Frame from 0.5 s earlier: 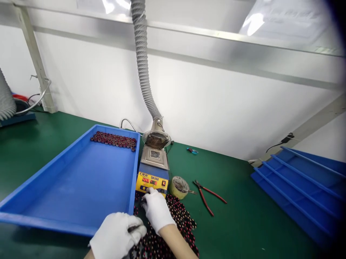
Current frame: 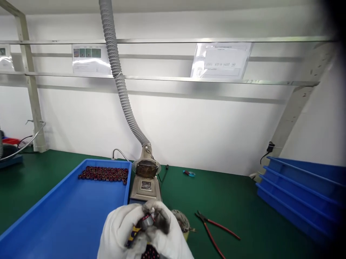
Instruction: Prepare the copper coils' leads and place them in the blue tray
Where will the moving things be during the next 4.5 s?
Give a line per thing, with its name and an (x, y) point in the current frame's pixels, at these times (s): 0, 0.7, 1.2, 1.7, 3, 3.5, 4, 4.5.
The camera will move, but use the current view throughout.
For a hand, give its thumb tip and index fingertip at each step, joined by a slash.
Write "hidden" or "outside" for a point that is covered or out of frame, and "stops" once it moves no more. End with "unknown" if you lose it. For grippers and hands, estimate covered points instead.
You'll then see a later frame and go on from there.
copper-wound ring coil: (147, 219) (141, 213) (136, 213) (135, 209) (135, 221) (128, 222) (132, 220) (127, 222)
left hand: (141, 232)/(143, 212) (136, 224)/(137, 208) (119, 206)/(120, 201) (118, 216)/(120, 203) (122, 221)/(125, 225) (122, 208)/(125, 204) (115, 214)/(113, 204) (117, 210)/(118, 194)
right hand: (151, 227)/(147, 213) (142, 215)/(142, 206) (139, 216)/(134, 206) (140, 212)/(135, 203) (138, 220)/(139, 210) (132, 229)/(129, 228) (134, 227)/(134, 228) (132, 229)/(130, 228)

